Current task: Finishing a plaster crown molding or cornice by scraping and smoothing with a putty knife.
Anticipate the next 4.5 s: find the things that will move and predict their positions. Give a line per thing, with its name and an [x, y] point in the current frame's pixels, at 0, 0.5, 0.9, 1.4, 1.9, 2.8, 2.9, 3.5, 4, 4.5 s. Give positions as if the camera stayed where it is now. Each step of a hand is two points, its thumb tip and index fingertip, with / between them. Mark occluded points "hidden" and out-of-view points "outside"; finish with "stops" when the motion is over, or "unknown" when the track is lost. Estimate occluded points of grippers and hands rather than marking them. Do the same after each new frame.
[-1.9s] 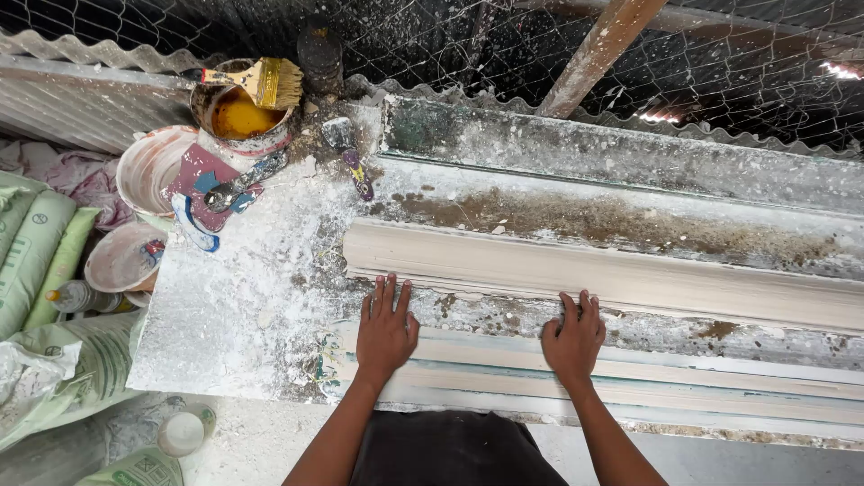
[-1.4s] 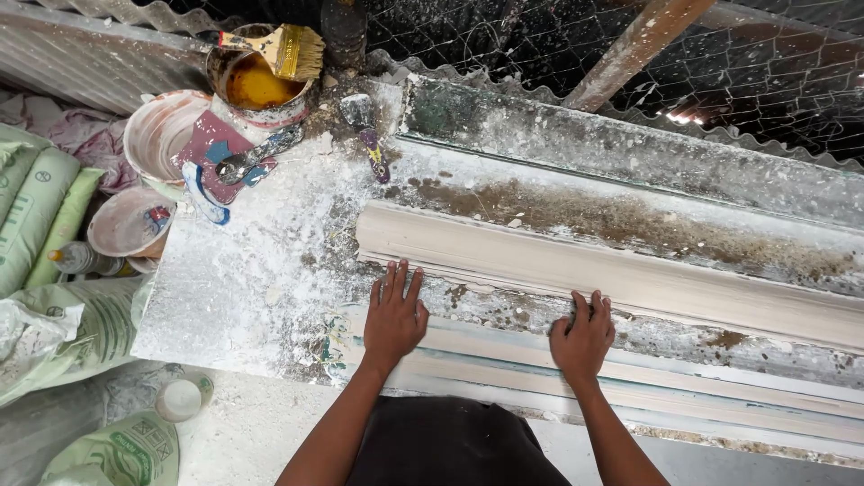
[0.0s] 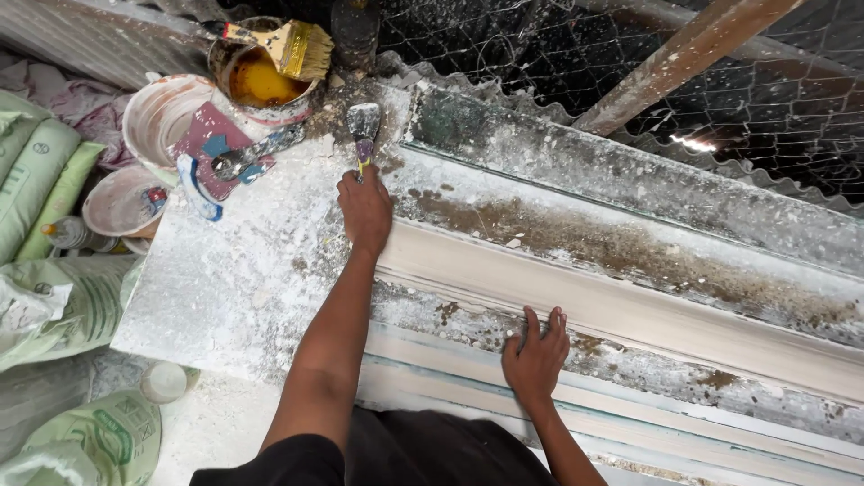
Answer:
putty knife with purple and yellow handle: [365, 142] [386, 246] [447, 311] [402, 318] [390, 345] [363, 342] [373, 348] [388, 329] [348, 343] [174, 318]
blue and white scrub brush: [197, 189] [197, 189] [197, 189] [206, 196] [240, 170] [251, 172] stops
left hand: [380, 188]/[375, 172] [379, 292]/[369, 269] [414, 363]/[423, 338] [240, 223]/[232, 208] [250, 194]/[247, 187] [337, 344]/[344, 319] [359, 347]/[365, 332] [358, 325]/[360, 327] [366, 350]/[366, 342] [195, 314]/[178, 312]
right hand: [517, 335]/[529, 307] [514, 332]/[524, 308] [436, 311]/[426, 315] [398, 324]/[399, 336] [389, 347]/[385, 351] [378, 368]/[390, 332] [388, 369]/[396, 340] [401, 339]/[388, 319] [374, 377]/[369, 334] [360, 364]/[355, 341]

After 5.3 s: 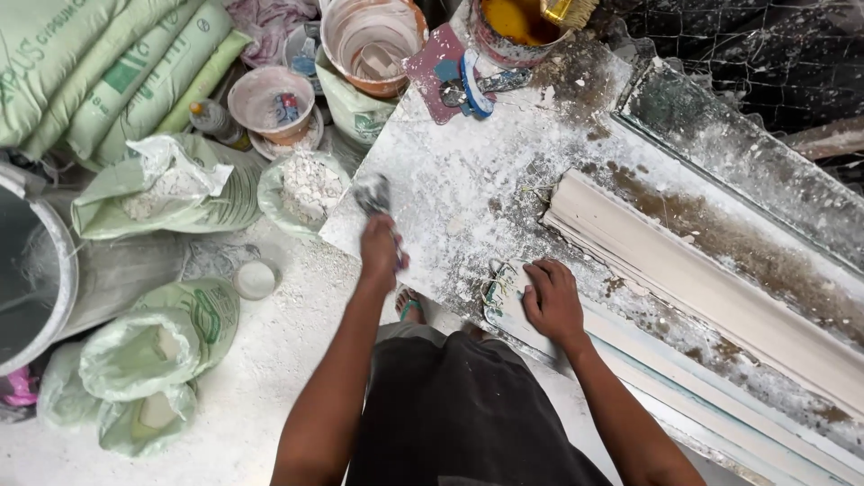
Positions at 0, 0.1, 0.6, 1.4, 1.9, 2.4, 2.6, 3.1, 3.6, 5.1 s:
putty knife with purple and yellow handle: [381, 216] [409, 241] [445, 278] [459, 306] [471, 302] [477, 297] [478, 295] [485, 287] [484, 289] [496, 276]
left hand: [384, 222]/[391, 226] [404, 244]/[415, 246] [443, 300]/[439, 273] [452, 342]/[465, 293] [467, 325]/[492, 294] [462, 324]/[491, 297] [467, 319]/[494, 293] [468, 310]/[500, 291] [469, 314]/[499, 294] [488, 296]/[512, 275]
right hand: [528, 286]/[528, 265] [526, 285]/[526, 264] [500, 282]/[496, 248] [531, 289]/[526, 280] [525, 287]/[536, 292] [537, 281]/[545, 285] [537, 281]/[544, 280] [541, 276]/[541, 269] [542, 280]/[553, 279] [551, 276]/[555, 276]

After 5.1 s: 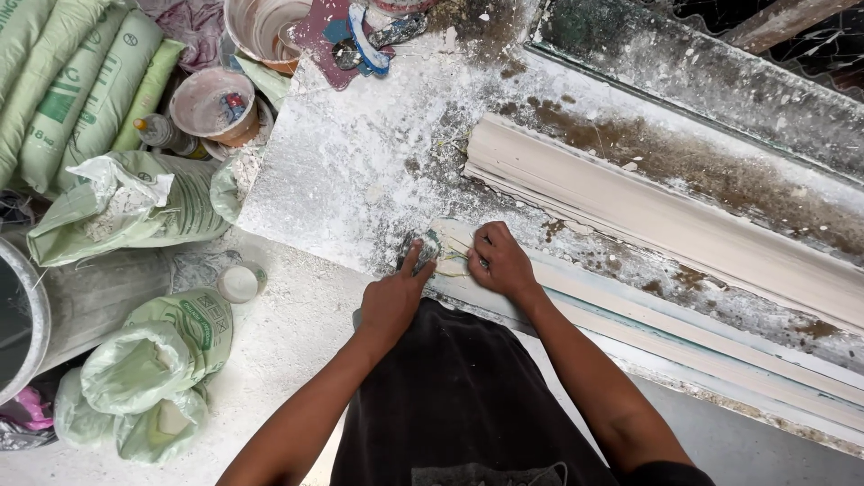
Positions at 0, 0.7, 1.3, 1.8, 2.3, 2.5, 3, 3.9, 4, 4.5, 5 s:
putty knife with purple and yellow handle: [414, 263] [418, 252] [418, 246] [408, 247] [413, 229] [411, 227] [399, 261] [397, 256] [407, 239] [370, 289] [409, 329]
left hand: [409, 286]/[431, 259] [405, 283]/[435, 255] [411, 282]/[436, 248] [400, 273]/[431, 251] [408, 249]/[437, 236] [403, 252]/[431, 240] [393, 287]/[419, 261] [411, 273]/[427, 251] [419, 261]/[434, 241] [384, 301]/[365, 276] [402, 316]/[408, 315]
right hand: [470, 253]/[475, 252] [471, 258]/[477, 253] [472, 258]/[478, 255] [471, 260]/[477, 256] [470, 260]/[477, 260] [471, 260]/[477, 258] [468, 260]/[474, 258] [455, 274]/[453, 251] [454, 273]/[451, 255] [459, 263]/[455, 254] [467, 249]/[461, 242]

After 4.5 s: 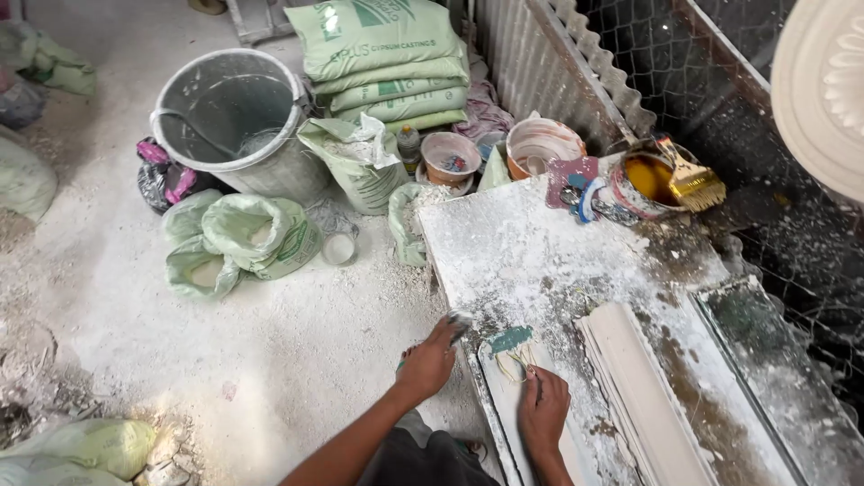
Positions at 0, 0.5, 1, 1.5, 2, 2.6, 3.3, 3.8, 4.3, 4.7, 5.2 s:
putty knife with purple and yellow handle: [451, 333] [437, 393] [405, 385] [383, 340] [527, 304] [538, 321] [543, 319] [550, 320] [539, 317] [519, 308] [512, 306]
left hand: [452, 351]/[456, 322] [441, 378]/[445, 383] [421, 377]/[415, 384] [388, 350]/[398, 347] [514, 314]/[526, 296] [527, 326]/[530, 321] [530, 329]/[536, 321] [536, 329]/[541, 322] [537, 319]/[542, 312] [518, 315]/[512, 310] [509, 312]/[507, 305]
right hand: [528, 375]/[529, 367] [542, 371]/[540, 363] [508, 335]/[534, 313] [506, 442]/[520, 422] [577, 428]/[581, 419] [567, 325]/[602, 305] [574, 311]/[601, 290] [573, 321]/[573, 297] [571, 321]/[585, 290] [552, 309]/[565, 296] [564, 305]/[558, 301]

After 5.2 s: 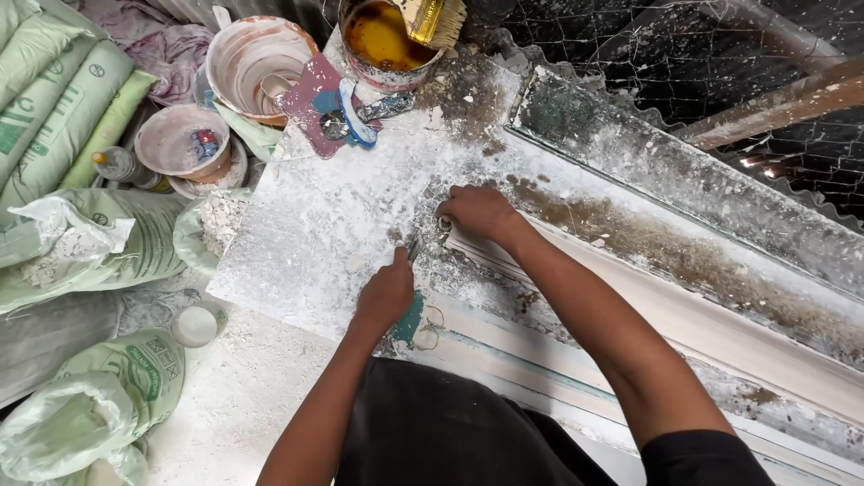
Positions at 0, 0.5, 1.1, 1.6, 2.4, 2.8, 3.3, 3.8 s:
putty knife with purple and yellow handle: [408, 255] [404, 260] [409, 252] [422, 240] [410, 190] [416, 177] [431, 184] [434, 187]
left hand: [409, 264]/[402, 257] [405, 270]/[398, 263] [408, 266]/[404, 263] [416, 257]/[420, 235] [419, 194]/[438, 185] [430, 184]/[448, 182] [448, 193]/[459, 183] [436, 195]/[429, 190]
right hand: [448, 217]/[440, 215] [456, 212]/[444, 213] [463, 246]/[460, 225] [456, 219]/[462, 220] [474, 209]/[497, 177] stops

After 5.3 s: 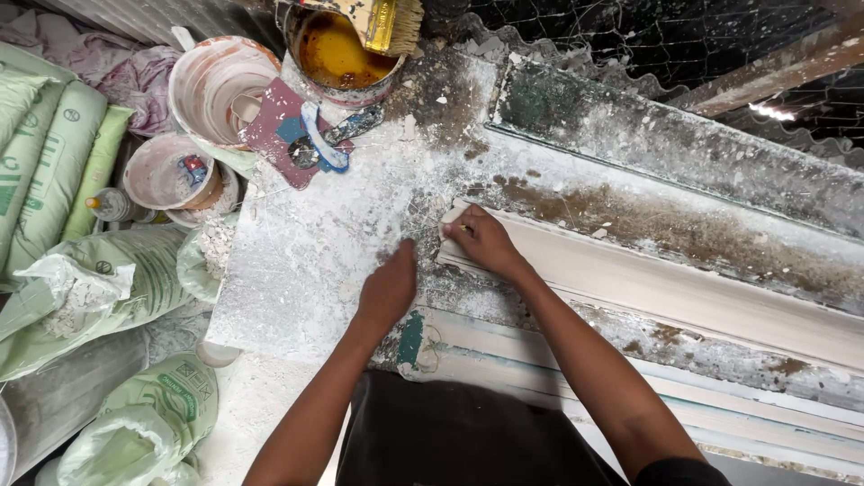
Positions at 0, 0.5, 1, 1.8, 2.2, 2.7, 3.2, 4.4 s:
putty knife with purple and yellow handle: [406, 250] [413, 263] [406, 274] [433, 258] [430, 255] [431, 259] [428, 259] [434, 262]
left hand: [408, 259]/[406, 242] [412, 275]/[416, 257] [412, 273]/[418, 256] [432, 267]/[433, 260] [426, 272]/[423, 259] [431, 266]/[429, 261] [425, 274]/[425, 261] [431, 277]/[429, 262]

